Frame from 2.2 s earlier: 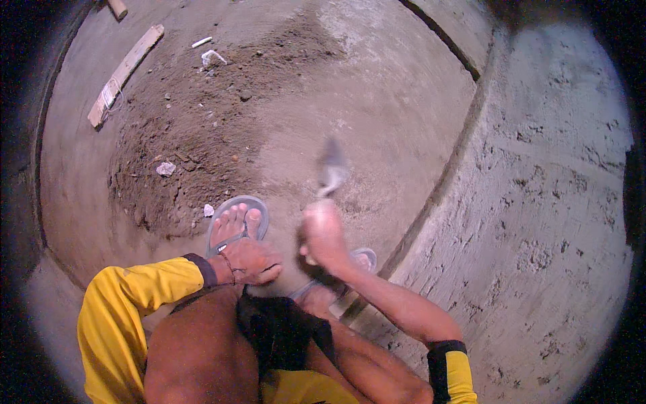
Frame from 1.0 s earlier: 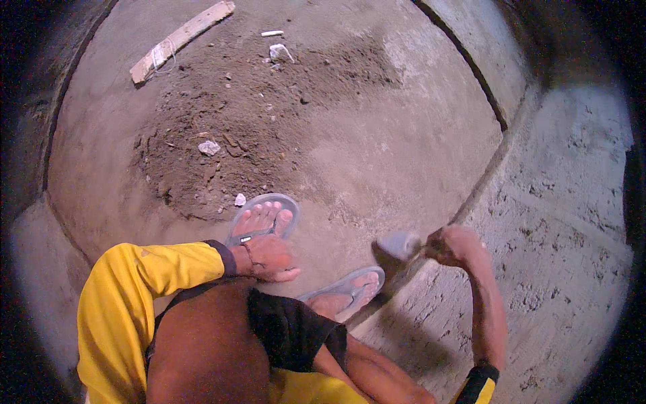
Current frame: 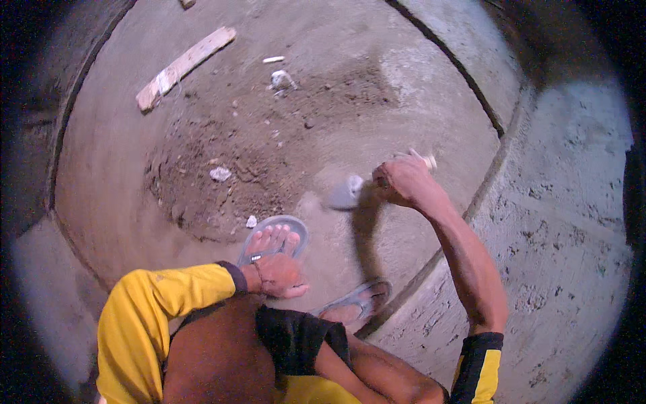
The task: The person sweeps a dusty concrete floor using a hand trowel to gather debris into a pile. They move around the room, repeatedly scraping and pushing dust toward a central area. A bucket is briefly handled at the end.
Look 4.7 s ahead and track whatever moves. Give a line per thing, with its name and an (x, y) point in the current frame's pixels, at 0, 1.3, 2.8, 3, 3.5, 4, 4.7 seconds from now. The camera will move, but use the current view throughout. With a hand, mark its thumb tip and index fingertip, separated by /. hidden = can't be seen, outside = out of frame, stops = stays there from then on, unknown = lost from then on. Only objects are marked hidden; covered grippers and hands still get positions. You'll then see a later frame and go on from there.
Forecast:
metal hand trowel: (355, 189) (400, 131) (456, 118) (393, 110) (401, 80) (313, 104) (316, 63)
left hand: (303, 292)/(292, 286) (356, 264)/(345, 256) (380, 245)/(370, 245) (386, 238)/(377, 238) (400, 216)/(393, 214) (402, 216)/(395, 214) (388, 180)/(378, 179)
right hand: (385, 184)/(387, 176) (381, 154)/(389, 142) (447, 137)/(451, 136) (394, 144)/(399, 135) (417, 119)/(415, 107) (338, 145)/(336, 131) (337, 85)/(333, 75)

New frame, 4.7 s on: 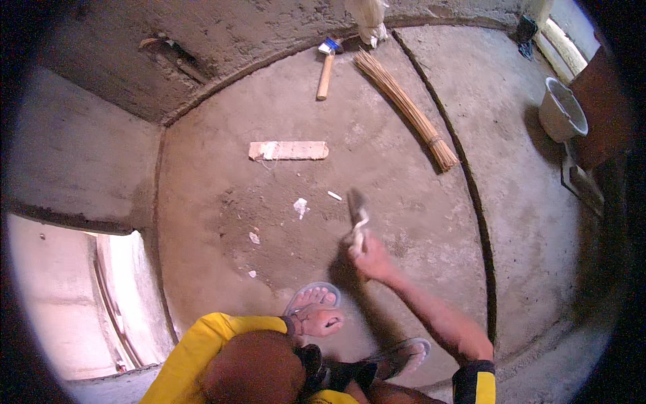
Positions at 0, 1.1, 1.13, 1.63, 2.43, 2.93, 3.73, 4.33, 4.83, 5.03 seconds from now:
metal hand trowel: (359, 217) (375, 249) (364, 250) (453, 283) (403, 307) (426, 241) (343, 232) (441, 225) (368, 220) (430, 184)
left hand: (341, 325)/(339, 319) (342, 332)/(344, 325) (341, 333)/(343, 325) (341, 331)/(344, 325) (338, 337)/(340, 328) (337, 342)/(337, 336) (336, 337)/(337, 314) (335, 335)/(335, 320) (339, 343)/(338, 340) (340, 340)/(342, 323)
right hand: (357, 243)/(367, 233) (373, 284)/(377, 274) (362, 282)/(367, 271) (431, 305)/(431, 305) (375, 327)/(383, 323) (397, 268)/(407, 264) (347, 258)/(353, 252) (428, 243)/(429, 247) (366, 253)/(377, 245) (415, 211)/(422, 207)

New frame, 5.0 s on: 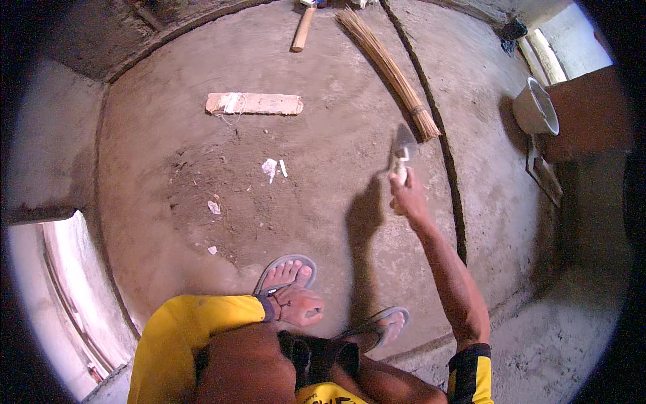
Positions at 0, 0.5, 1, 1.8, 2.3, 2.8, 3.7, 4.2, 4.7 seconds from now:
metal hand trowel: (404, 150) (365, 127) (299, 160) (338, 233) (365, 205) (431, 189) (522, 127) (506, 165) (450, 267)
gray plastic bucket: (535, 108) (535, 108) (535, 108) (535, 108) (535, 108) (535, 108) (535, 108) (529, 136) (491, 197)
left hand: (319, 317)/(316, 298) (317, 313)/(314, 299) (317, 311)/(314, 299) (304, 313)/(304, 306) (294, 304)/(292, 300) (308, 307)/(309, 301) (291, 305)/(294, 302) (305, 295)/(304, 292) (458, 165)/(452, 169)
right hand: (388, 176)/(392, 173) (362, 157)/(368, 150) (319, 189)/(320, 172) (344, 270)/(349, 253) (359, 247)/(366, 239) (410, 216)/(420, 213) (513, 128)/(510, 134) (491, 184)/(494, 183) (436, 296)/(446, 287)

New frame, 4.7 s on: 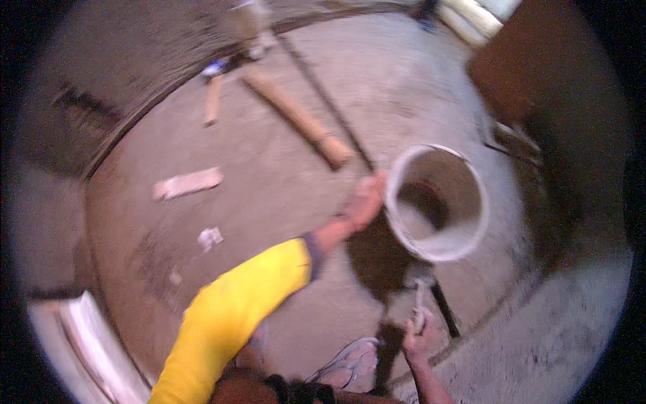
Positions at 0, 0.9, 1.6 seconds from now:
metal hand trowel: (419, 287) (311, 250) (204, 189)
gray plastic bucket: (436, 202) (98, 242) (127, 318)
left hand: (385, 181)/(387, 185) (92, 287)/(95, 280) (147, 349)/(143, 348)
right hand: (409, 321)/(419, 309) (340, 289)/(340, 269) (233, 199)/(223, 185)

